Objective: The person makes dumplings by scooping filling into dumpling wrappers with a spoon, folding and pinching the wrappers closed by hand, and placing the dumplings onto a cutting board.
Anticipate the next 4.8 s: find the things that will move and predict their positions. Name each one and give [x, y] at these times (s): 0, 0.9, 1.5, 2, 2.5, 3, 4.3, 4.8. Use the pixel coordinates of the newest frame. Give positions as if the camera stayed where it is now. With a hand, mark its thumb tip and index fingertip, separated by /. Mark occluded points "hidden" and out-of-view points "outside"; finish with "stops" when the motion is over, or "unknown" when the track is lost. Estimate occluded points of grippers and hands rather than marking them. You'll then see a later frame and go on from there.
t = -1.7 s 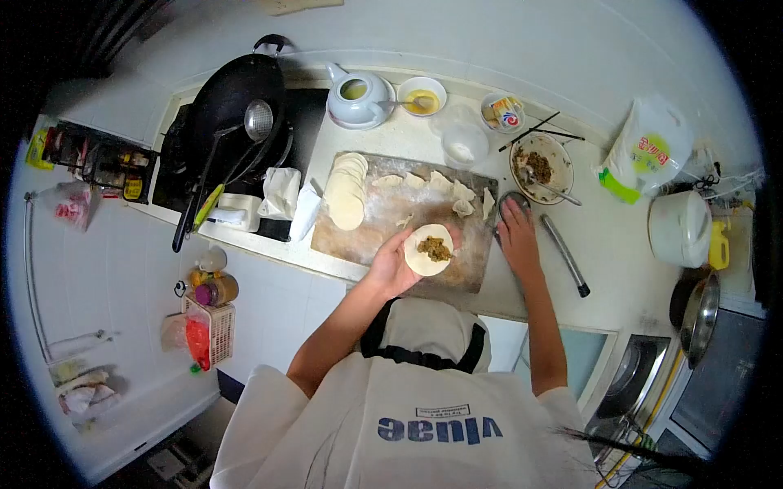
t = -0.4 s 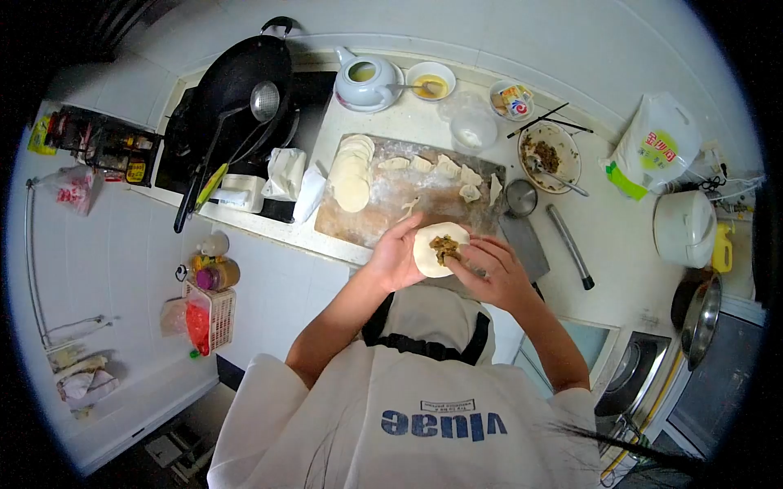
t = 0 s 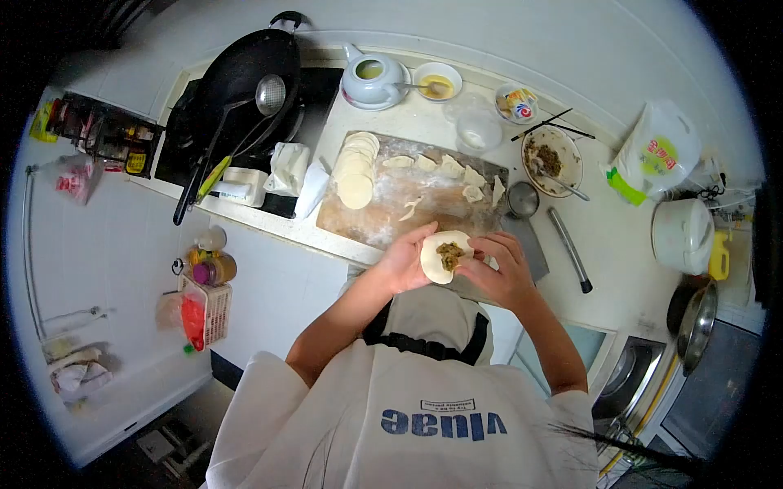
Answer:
dumpling wrapper with filling: [445, 256] [456, 253] [459, 253] [463, 255] [461, 237] [445, 234] stops
left hand: [432, 222]/[464, 233] [459, 253]/[476, 242] [462, 231]/[480, 233] [467, 225]/[486, 226] [453, 228]/[464, 233] [432, 238]/[434, 232] [436, 238]/[441, 226] [442, 237]/[443, 229]
right hand: [466, 272]/[466, 264] [471, 246]/[481, 239] [471, 254]/[470, 248] [478, 248]/[473, 240] [474, 235]/[477, 235] [457, 242]/[458, 225] [455, 238]/[455, 231] [455, 238]/[456, 231]

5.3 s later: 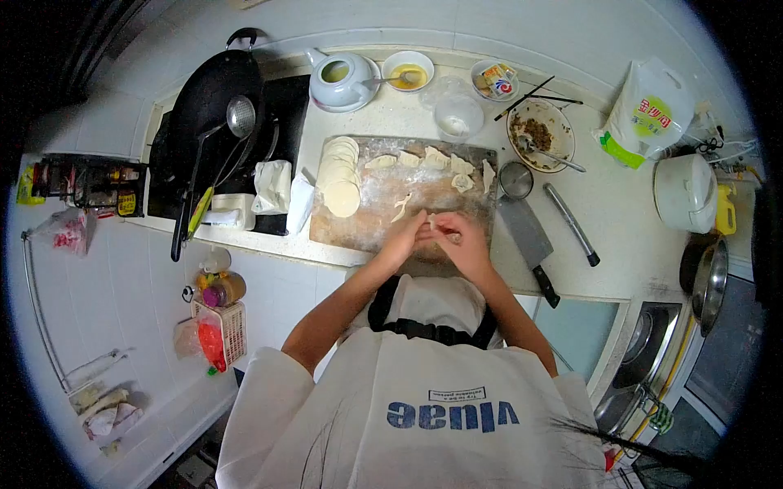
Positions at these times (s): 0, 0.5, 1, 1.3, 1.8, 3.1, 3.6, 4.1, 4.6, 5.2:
dumpling wrapper with filling: [432, 226] [441, 225] [443, 223] [437, 226] [422, 224] [398, 179] stops
small dough scrap: [401, 205] [401, 205] [401, 205] [401, 205] [401, 205] [401, 205] [399, 211] [398, 224] stops
left hand: [425, 216]/[435, 218] [431, 217]/[443, 221] [435, 215]/[448, 222] [428, 211]/[442, 218] [413, 215]/[421, 217] [340, 209]/[328, 189] [343, 205]/[328, 190] [334, 201]/[324, 197] [342, 207]/[343, 202] [402, 259]/[398, 243]
right hand: [438, 233]/[438, 221] [456, 226]/[453, 229] [458, 224]/[458, 224] [452, 220]/[448, 218] [427, 220]/[428, 217] [435, 197]/[436, 185] [403, 219]/[405, 210] [393, 229]/[394, 220] [393, 222]/[394, 206] [420, 255]/[421, 245]

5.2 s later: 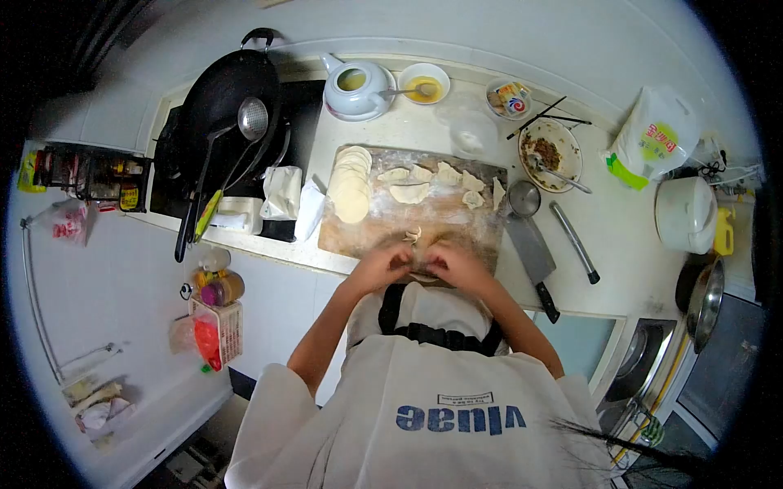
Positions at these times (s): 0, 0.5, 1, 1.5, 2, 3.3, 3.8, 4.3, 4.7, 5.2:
round dumpling wrapper: hidden hidden [435, 286] [452, 296] [454, 264] [485, 228] [462, 235] [497, 216] [485, 240] [529, 183]
metal spoon: [563, 177] [563, 177] [563, 177] [563, 177] [563, 177] [563, 177] [555, 174] [567, 153] [563, 180] [578, 173]
left hand: [412, 272]/[408, 257] [410, 283]/[421, 270] [410, 285]/[421, 278] [446, 286]/[447, 282] [443, 264]/[444, 266] [461, 223]/[477, 228] [469, 224]/[454, 235] [501, 204]/[498, 211] [486, 224]/[488, 227] [528, 176]/[532, 173]
right hand: [430, 270]/[431, 259] [432, 283]/[432, 269] [458, 303]/[461, 296] [466, 295]/[457, 280] [471, 253]/[462, 257] [472, 245]/[477, 238] [580, 182]/[578, 182] [574, 169]/[571, 159] [586, 195]/[576, 192] [608, 197]/[597, 191]

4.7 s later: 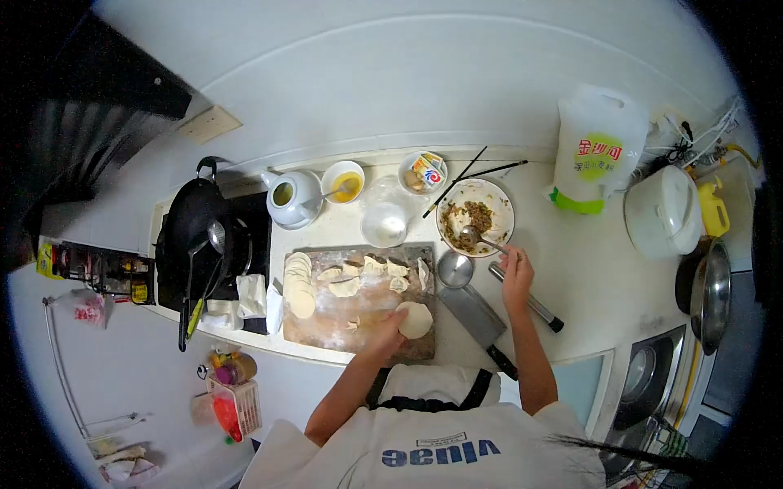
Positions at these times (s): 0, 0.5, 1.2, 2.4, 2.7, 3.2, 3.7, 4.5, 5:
round dumpling wrapper: [414, 320] [446, 258] [437, 269] [355, 336] [365, 322] [364, 333] [360, 345] [368, 333] [371, 337]
metal spoon: [488, 242] [495, 234] [475, 263] [486, 237] stops
left hand: [405, 308]/[414, 308] [437, 255]/[447, 247] [418, 261]/[439, 254] [338, 331]/[352, 324] [342, 316]/[360, 309] [337, 327]/[361, 322] [338, 334]/[369, 322] [346, 324]/[369, 314] [354, 323]/[378, 320]
right hand: [514, 251]/[505, 250] [533, 249]/[521, 245] [508, 295]/[503, 284] [441, 297]/[448, 278] [385, 348]/[372, 327] [398, 349]/[371, 343] [450, 290]/[452, 270] [378, 352]/[354, 325] [391, 358]/[376, 352]

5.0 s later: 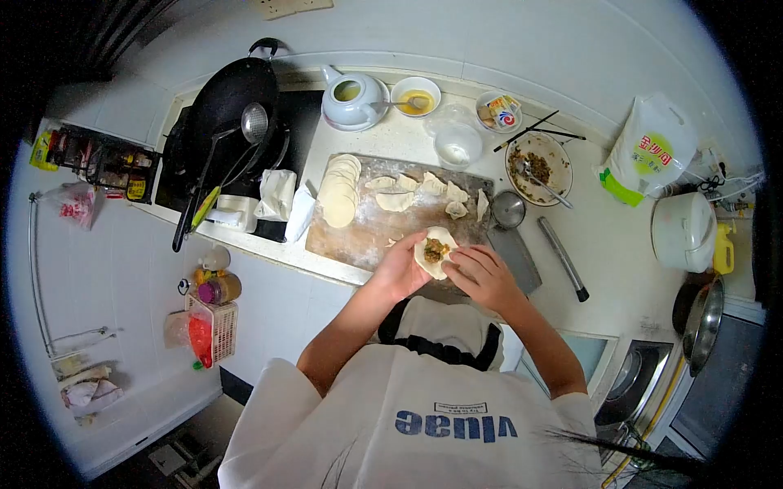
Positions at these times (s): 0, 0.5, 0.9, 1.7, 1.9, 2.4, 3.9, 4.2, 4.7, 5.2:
round dumpling wrapper: [436, 252] [444, 259] [447, 265] [448, 275] [449, 274] [451, 268] [395, 218] stops
round dumpling wrapper: [338, 211] [338, 211] [338, 211] [338, 211] [338, 211] [338, 211] [338, 211] [337, 212] [337, 209] [397, 251]
left hand: [421, 232]/[447, 234] [446, 271]/[460, 259] [440, 268]/[462, 260] [442, 266]/[457, 270] [447, 264]/[464, 270] [446, 258]/[461, 265] [336, 215]/[327, 197] [329, 208]/[319, 201] [328, 205]/[322, 204] [395, 240]/[391, 221]
right hand: [458, 278]/[448, 266] [451, 259]/[457, 252] [454, 261]/[461, 253] [458, 267]/[459, 261] [460, 268]/[464, 264] [459, 266]/[462, 277] [462, 257]/[468, 259] [454, 253]/[459, 253] [453, 256]/[457, 254] [407, 237]/[406, 231]

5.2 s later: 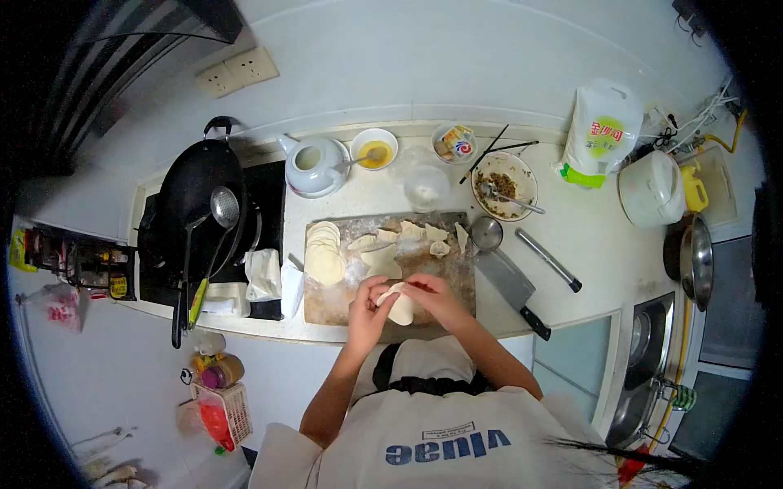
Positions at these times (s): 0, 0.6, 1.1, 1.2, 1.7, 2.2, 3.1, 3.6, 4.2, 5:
round dumpling wrapper: [398, 304] [450, 281] [474, 271] [478, 269] [460, 272] [459, 273] [450, 266] [471, 226] [462, 250] [428, 271]
metal spoon: [515, 200] [515, 200] [514, 188] [516, 181] [514, 202] [521, 194] [509, 201] [533, 226] [497, 261] [523, 205]
left hand: [395, 296]/[386, 279] [443, 270]/[455, 267] [467, 251]/[484, 258] [475, 252]/[485, 260] [456, 257]/[461, 265] [456, 258]/[460, 262] [448, 249]/[452, 253] [465, 214]/[474, 216] [444, 237]/[467, 231] [419, 257]/[432, 252]
right hand: [405, 290]/[402, 284] [474, 276]/[477, 263] [530, 186]/[529, 185] [531, 182]/[529, 176] [536, 225]/[530, 213] [540, 207]/[535, 199] [521, 211]/[520, 208] [563, 245]/[553, 239] [540, 266]/[523, 268] [536, 229]/[547, 223]

